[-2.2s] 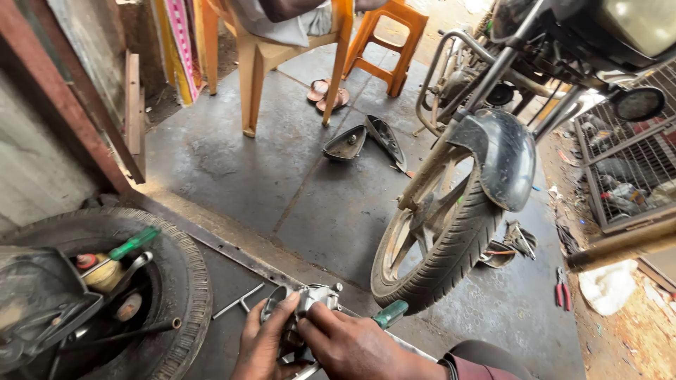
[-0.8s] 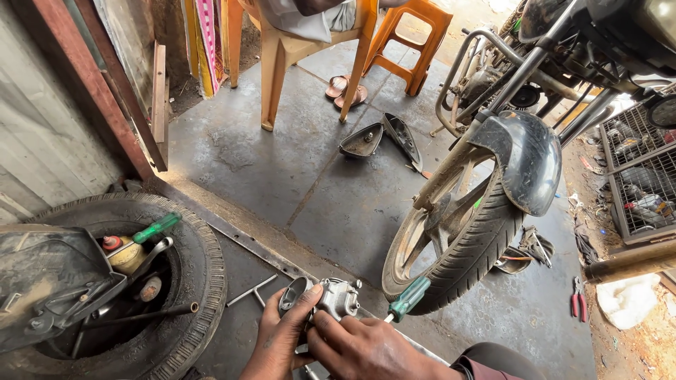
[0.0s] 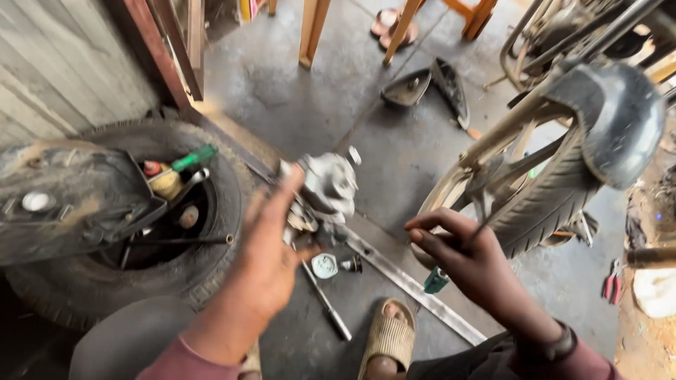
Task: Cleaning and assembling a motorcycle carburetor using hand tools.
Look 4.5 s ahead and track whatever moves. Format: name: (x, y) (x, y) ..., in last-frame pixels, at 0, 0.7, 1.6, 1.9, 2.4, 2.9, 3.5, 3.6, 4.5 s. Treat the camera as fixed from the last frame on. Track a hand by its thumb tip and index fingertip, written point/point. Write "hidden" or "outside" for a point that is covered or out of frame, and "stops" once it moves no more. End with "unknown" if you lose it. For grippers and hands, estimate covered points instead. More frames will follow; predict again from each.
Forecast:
metal carburetor body with yellow float: (315, 201) (274, 171) (285, 184) (299, 179) (298, 245) (305, 261) (320, 256) (323, 255) (318, 244)
grey metal float bowl cover: (330, 182) (289, 151) (300, 167) (303, 157) (304, 230) (328, 261) (359, 246) (371, 239) (403, 228)
long screwdriver with dark green handle: (456, 256) (389, 283) (380, 256) (389, 179) (376, 270) (378, 285) (416, 285) (431, 280) (384, 301)
left hand: (293, 177)/(301, 178) (239, 147)/(271, 150) (248, 160)/(280, 163) (251, 157)/(291, 160) (255, 208)/(292, 205) (289, 229)/(292, 229) (297, 222)/(293, 234) (298, 223)/(292, 234) (278, 208)/(302, 213)
right hand: (415, 241)/(409, 233) (355, 268)/(353, 268) (370, 230)/(374, 236) (369, 139)/(360, 139) (328, 280)/(339, 191) (334, 304)/(345, 218) (361, 293)/(373, 221) (372, 287)/(383, 213) (425, 190)/(393, 228)

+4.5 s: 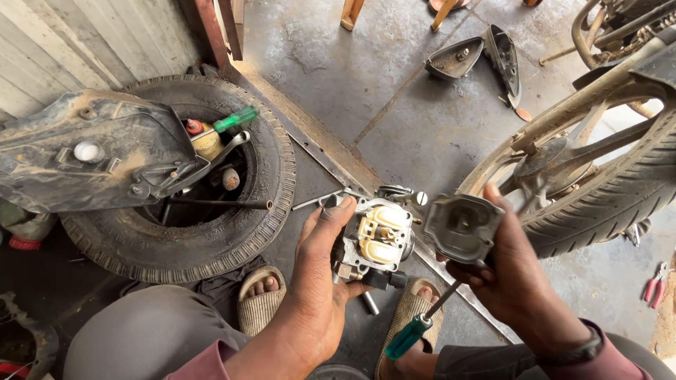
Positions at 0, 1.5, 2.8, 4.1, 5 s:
metal carburetor body with yellow float: (376, 239) (367, 169) (359, 170) (317, 176) (394, 218)
grey metal float bowl cover: (463, 228) (326, 251) (305, 266) hidden hidden
long screwdriver with dark green handle: (438, 304) (332, 295) (291, 276) stops
left hand: (341, 198)/(355, 202) (319, 145)/(345, 146) (313, 144)/(335, 144) (274, 153)/(295, 154) (369, 187)/(357, 187)
right hand: (495, 189)/(449, 226) (333, 253)/(342, 244) (318, 247)/(306, 251) (339, 207)/(337, 203) (500, 176)/(489, 161)

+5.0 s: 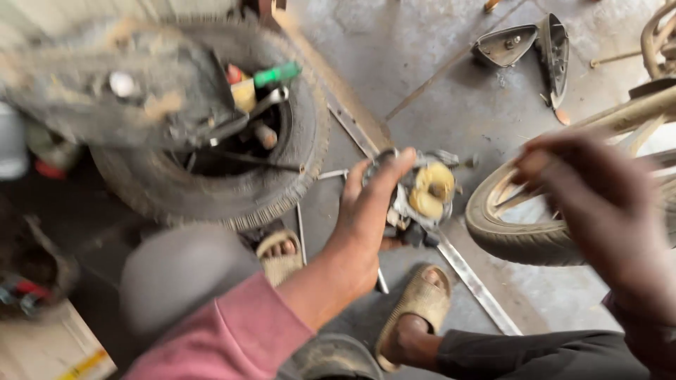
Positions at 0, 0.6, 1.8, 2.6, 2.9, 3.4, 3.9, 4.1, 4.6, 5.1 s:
metal carburetor body with yellow float: (420, 196) (425, 204) (418, 210) (417, 203) (420, 223) (437, 249) (430, 240) (423, 217) (280, 144) (298, 110)
carburetor slide with needle and black diaphragm: hidden hidden hidden hidden hidden hidden hidden hidden (431, 245) (399, 227)
left hand: (406, 159)/(383, 161) (434, 200)/(384, 165) (407, 182)/(385, 178) (420, 210)/(377, 191) (412, 200)/(391, 201) (414, 205)/(420, 213) (397, 201)/(407, 202) (392, 190)/(417, 198) (228, 118)/(298, 97) (236, 98)/(291, 71)
right hand: (535, 169)/(526, 153) (448, 249)/(463, 181) (433, 224)/(437, 174) (441, 200)/(429, 173) (438, 233)/(430, 200) (434, 274)/(424, 236) (428, 257)/(424, 219) (411, 246)/(426, 203) (560, 206)/(550, 204) (399, 218)/(394, 209)

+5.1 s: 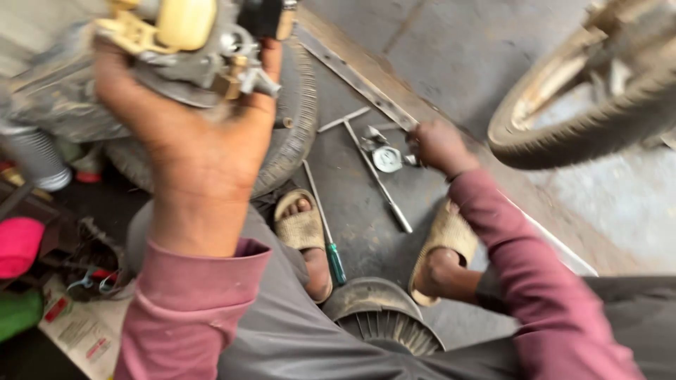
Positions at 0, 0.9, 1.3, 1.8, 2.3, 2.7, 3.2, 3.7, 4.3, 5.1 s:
metal carburetor body with yellow float: (190, 37) (172, 35) outside (308, 1) (321, 3) (318, 0) outside outside (323, 2) (330, 15)
carburetor slide with needle and black diaphragm: (414, 159) (402, 93) (288, 56) (322, 97) (355, 95) (348, 96) (343, 101) (334, 114) (323, 122) (331, 114)
left hand: (87, 36)/outside (87, 32)/(138, 11) (121, 3)/outside outside outside outside outside outside outside outside/(280, 3)
right hand: (415, 149)/(409, 141) (398, 99)/(407, 87) (353, 46)/outside (317, 110)/(305, 51) (339, 104)/(310, 45) (341, 110)/(303, 46) (331, 107)/(296, 45) (335, 104)/(312, 48) (336, 97)/(313, 45) (345, 100)/(368, 47)

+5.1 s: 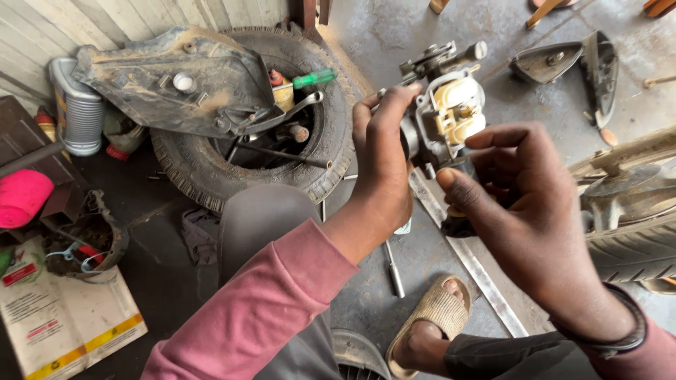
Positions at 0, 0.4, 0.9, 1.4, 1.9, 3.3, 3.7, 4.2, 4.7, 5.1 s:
metal carburetor body with yellow float: (441, 114) (431, 117) (436, 123) (437, 121) (436, 119) (430, 137) (427, 142) (423, 146) (431, 162) (437, 165)
carburetor slide with needle and black diaphragm: (458, 195) (457, 190) (456, 193) (457, 196) (457, 197) (450, 213) (458, 213) (456, 218) (458, 238) (458, 239)
left hand: (409, 89)/(398, 92) (402, 91)/(382, 94) (413, 97)/(384, 96) (421, 102)/(391, 95) (408, 108)/(384, 87) (393, 128)/(380, 96) (386, 134)/(379, 108) (384, 132)/(383, 110) (400, 147)/(398, 129) (401, 150)/(398, 130)
right hand: (447, 182)/(473, 148) (437, 177)/(468, 158) (447, 178)/(474, 155) (458, 184)/(480, 159) (456, 197)/(478, 168) (439, 218)/(467, 186) (438, 209)/(468, 174) (489, 182)/(516, 130) (467, 206)/(467, 137) (466, 207)/(463, 144)

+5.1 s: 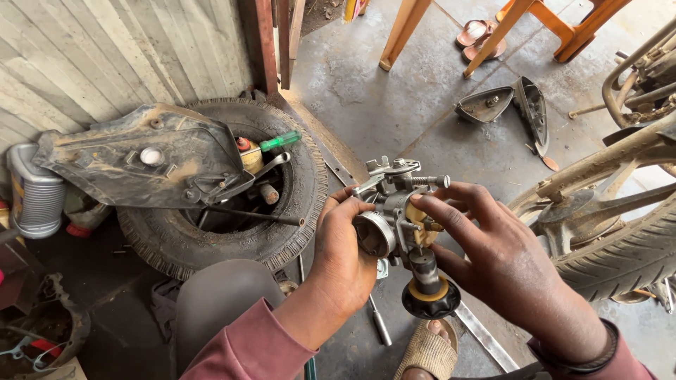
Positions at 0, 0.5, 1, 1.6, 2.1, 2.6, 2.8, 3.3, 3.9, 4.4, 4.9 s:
metal carburetor body with yellow float: (399, 216) (398, 219) (402, 223) (407, 225) (403, 224) (403, 226) (398, 222) (390, 215) (385, 214) (393, 222) (399, 227)
carburetor slide with needle and black diaphragm: (428, 282) (424, 283) (413, 290) (415, 293) (412, 293) (412, 294) (414, 291) (417, 285) (407, 279) (409, 287) (406, 296)
left hand: (365, 205)/(361, 185) (364, 202)/(362, 185) (365, 203)/(371, 194) (369, 204)/(376, 194) (368, 204)/(371, 196) (371, 207)/(373, 194) (368, 205)/(370, 188) (359, 198)/(357, 182) (351, 195)/(346, 180) (360, 201)/(357, 187) (367, 204)/(369, 188)
right hand: (430, 252)/(418, 198) (430, 252)/(420, 193) (436, 261)/(422, 203) (444, 263)/(431, 207) (446, 271)/(437, 211) (436, 271)/(427, 208) (437, 273)/(441, 230) (413, 279)/(429, 250) (398, 291)/(415, 273) (398, 299)/(418, 281) (398, 304)/(423, 296)

